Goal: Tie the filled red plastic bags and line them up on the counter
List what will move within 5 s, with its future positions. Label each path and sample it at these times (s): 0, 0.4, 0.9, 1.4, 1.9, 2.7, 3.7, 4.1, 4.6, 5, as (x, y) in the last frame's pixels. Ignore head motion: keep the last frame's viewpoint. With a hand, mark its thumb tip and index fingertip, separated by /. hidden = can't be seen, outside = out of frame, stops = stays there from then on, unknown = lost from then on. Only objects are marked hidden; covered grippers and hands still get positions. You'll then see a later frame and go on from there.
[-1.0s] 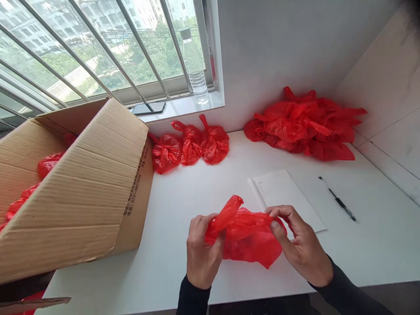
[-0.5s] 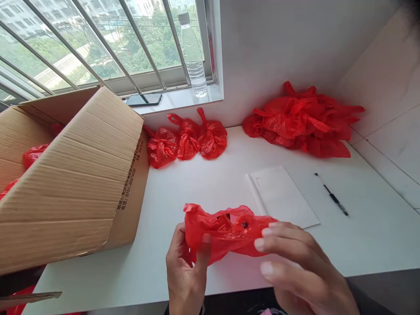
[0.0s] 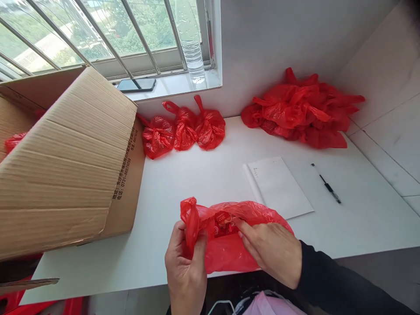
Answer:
open red plastic bag with snack packets: (233, 236) (228, 238) (230, 240) (231, 239) (227, 246) (225, 245) (225, 247) (224, 246) stops
left hand: (204, 231)/(199, 222) (197, 245)/(188, 228) (200, 235)/(195, 229) (192, 245)/(196, 238) (182, 244)/(184, 234) (188, 247)/(189, 240) (187, 250)/(186, 245) (186, 250)/(183, 242) (186, 249)/(185, 243) (186, 246)/(185, 240)
right hand: (245, 232)/(239, 230) (234, 217)/(238, 224) (241, 230)/(245, 237) unknown

